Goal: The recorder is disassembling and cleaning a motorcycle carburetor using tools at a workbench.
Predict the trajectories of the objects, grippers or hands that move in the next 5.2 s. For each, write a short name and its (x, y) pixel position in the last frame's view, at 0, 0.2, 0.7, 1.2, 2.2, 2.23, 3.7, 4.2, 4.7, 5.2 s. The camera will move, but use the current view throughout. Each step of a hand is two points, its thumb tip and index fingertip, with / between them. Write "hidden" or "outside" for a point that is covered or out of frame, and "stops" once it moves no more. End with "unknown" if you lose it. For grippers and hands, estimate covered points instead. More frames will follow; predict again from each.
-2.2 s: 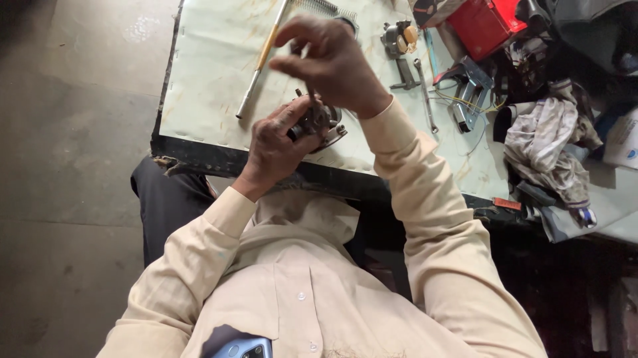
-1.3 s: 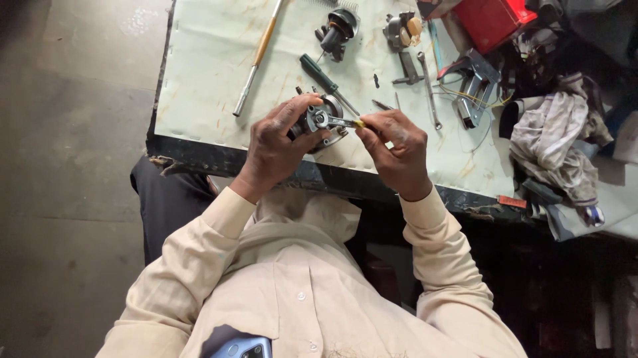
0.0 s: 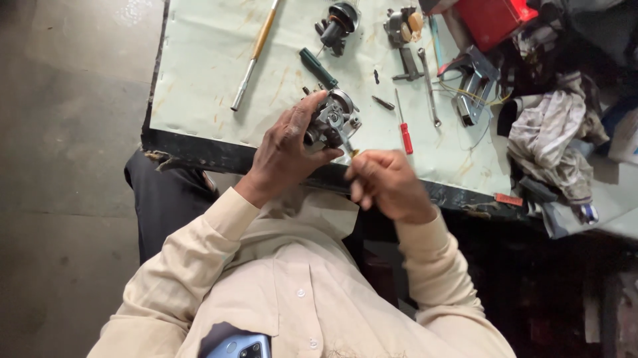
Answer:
metal carburetor body: (330, 119) (331, 115) (334, 115) (333, 111) (335, 123) (336, 125) (325, 123) (330, 125) (331, 126) (322, 137)
small open-end wrench with yellow band: (352, 152) (343, 148) (339, 154) (334, 154) (371, 145) (372, 147) (390, 114) stops
left hand: (337, 154)/(322, 91) (334, 149)/(318, 89) (335, 146)/(317, 91) (342, 143)/(317, 89) (333, 153)/(327, 92) (333, 153)/(327, 92) (308, 157)/(329, 109) (308, 155)/(329, 107) (309, 158)/(330, 111) (316, 177)/(315, 120)
right hand: (357, 159)/(351, 176) (353, 154)/(336, 172) (343, 163)/(326, 179) (338, 161)/(319, 176) (386, 139)/(372, 155) (385, 138)/(372, 154) (332, 143)/(349, 142) (330, 151)/(354, 124) (344, 144)/(354, 146) (322, 177)/(341, 150)

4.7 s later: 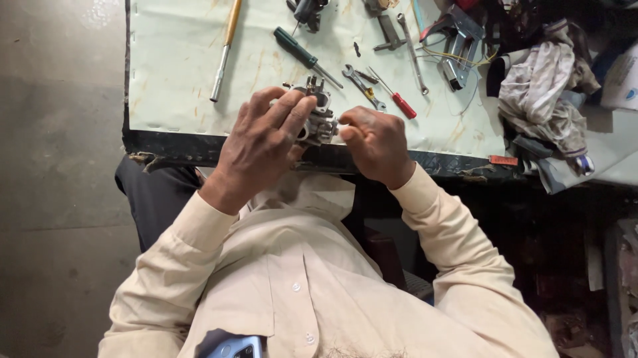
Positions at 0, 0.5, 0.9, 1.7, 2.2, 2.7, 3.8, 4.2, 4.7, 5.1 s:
metal carburetor body: (315, 112) (307, 126) (297, 133) (315, 132) (323, 119) (332, 124) (321, 120) (321, 123) (289, 126) (283, 129)
adjusting screw with spring: (367, 77) (367, 77) (367, 77) (367, 77) (367, 77) (367, 77) (367, 77) (367, 77) (367, 77) (376, 92)
left hand: (297, 148)/(312, 97) (306, 168)/(296, 109) (292, 126)/(279, 91) (302, 138)/(300, 98) (324, 157)/(301, 107) (332, 171)/(302, 119) (343, 155)/(298, 113) (339, 156)/(294, 103) (288, 164)/(272, 100) (294, 170)/(257, 107)
right hand: (330, 131)/(343, 130) (312, 166)/(328, 137) (298, 173)/(316, 145) (316, 178)/(332, 157) (355, 131)/(361, 108) (361, 110)/(361, 99) (350, 150)/(350, 120) (355, 145)/(352, 125) (392, 122)/(393, 111) (379, 100)/(383, 87)

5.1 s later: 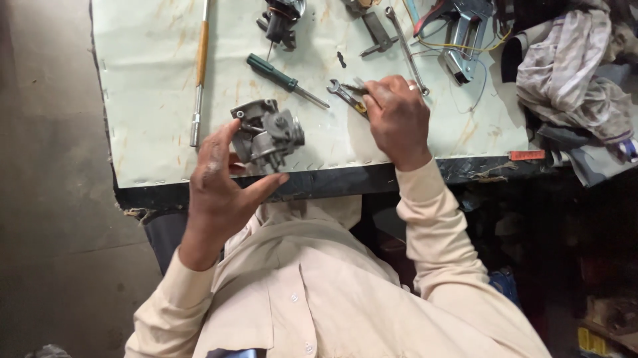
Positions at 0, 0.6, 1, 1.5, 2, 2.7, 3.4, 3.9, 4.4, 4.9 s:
metal carburetor body: (266, 137) (278, 132) (282, 127) stops
adjusting screw with spring: (356, 89) (331, 146) (319, 133) (316, 123) (317, 121) (317, 124) (313, 129) (307, 128) stops
left hand: (283, 177)/(237, 118) (308, 172)/(243, 114) (307, 165)/(242, 107) (297, 158)/(243, 102) stops
right hand: (369, 93)/(372, 80) (340, 153)/(339, 144) (328, 143)/(334, 133) (326, 131)/(330, 120) (332, 116)/(330, 124) (324, 131)/(329, 120) (310, 139)/(322, 124) (312, 136)/(325, 128) (319, 127)/(324, 131) (313, 134)/(324, 130)

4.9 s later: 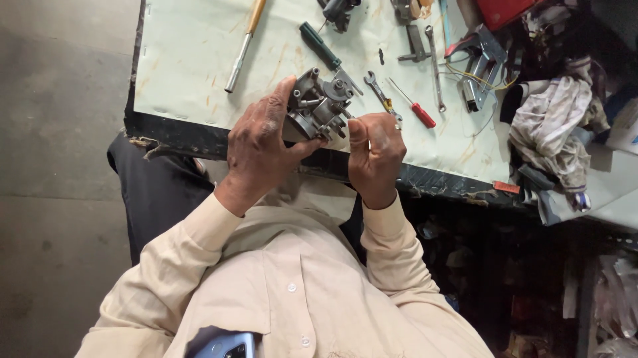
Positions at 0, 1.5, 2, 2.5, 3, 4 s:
metal carburetor body: (319, 104) (319, 86) stops
adjusting screw with spring: (348, 115) (351, 96) (349, 94) (352, 98) (353, 93) hidden
left hand: (319, 141)/(289, 75) (318, 125)/(286, 59) (318, 125)/(286, 60) (319, 126)/(289, 59) stops
right hand: (349, 123)/(357, 123) (353, 104)/(355, 109) (351, 103)/(361, 102) (341, 102)/(361, 91) (354, 94)/(361, 103) (357, 95)/(362, 110)

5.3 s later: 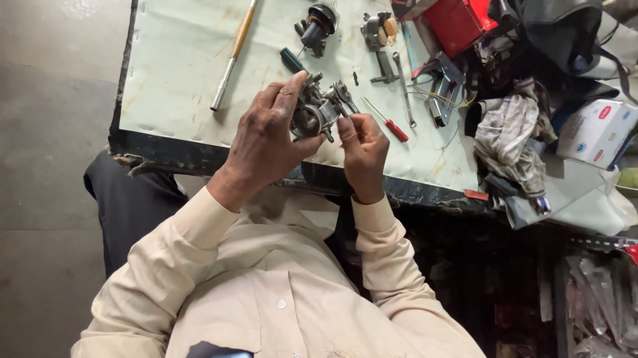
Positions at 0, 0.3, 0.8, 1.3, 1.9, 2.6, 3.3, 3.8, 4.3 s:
adjusting screw with spring: (343, 113) (344, 112) (342, 114) (335, 112) (334, 110) (332, 113) (330, 116) stops
left hand: (317, 137)/(302, 71) (319, 136)/(302, 66) (315, 137)/(300, 65) (304, 137)/(320, 97) (302, 135)/(321, 94) (322, 123)/(321, 39) (319, 129)/(316, 48) (320, 130)/(314, 53) (307, 133)/(305, 67)
right hand: (347, 119)/(336, 129) (362, 112)/(349, 137) (353, 117)/(337, 142) (335, 115)/(339, 118) (337, 114)/(336, 127) (344, 116)/(324, 128) (329, 126)/(321, 133) (331, 124)/(321, 135) (341, 123)/(326, 141)

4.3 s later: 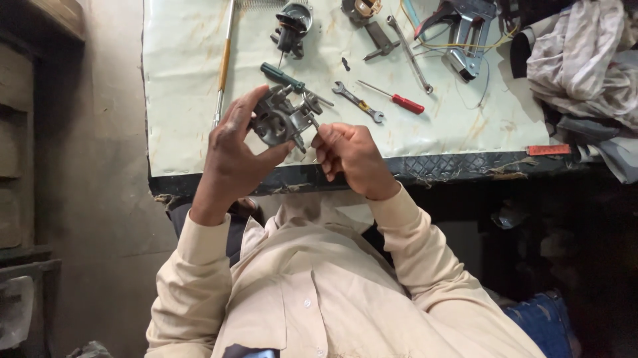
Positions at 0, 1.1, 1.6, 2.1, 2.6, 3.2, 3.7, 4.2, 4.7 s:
metal carburetor body: (282, 117) (291, 126) (257, 113) (263, 119) (270, 121) stops
adjusting screw with spring: (314, 122) hidden hidden hidden (288, 124) (287, 128) (284, 129) (282, 127) (287, 130)
small red-handled screwdriver: (394, 97) (394, 97) (376, 93) (404, 98) (363, 146) (344, 145) (339, 142) (336, 139) hidden
left hand: (288, 145)/(263, 86) (288, 154)/(287, 94) (252, 110)/(238, 90) (266, 112)/(231, 93) (293, 136)/(253, 84) (296, 137)/(259, 90) (295, 138)/(260, 90) (294, 136)/(259, 87) (295, 140)/(243, 84)
right hand: (327, 124)/(319, 145) (322, 123)/(324, 111) (380, 90)/(376, 105) (405, 109)/(408, 102) (368, 151)/(370, 143) (347, 148)/(350, 142) (339, 144)/(345, 138) (340, 139)/(342, 135) (321, 138)/(330, 146)

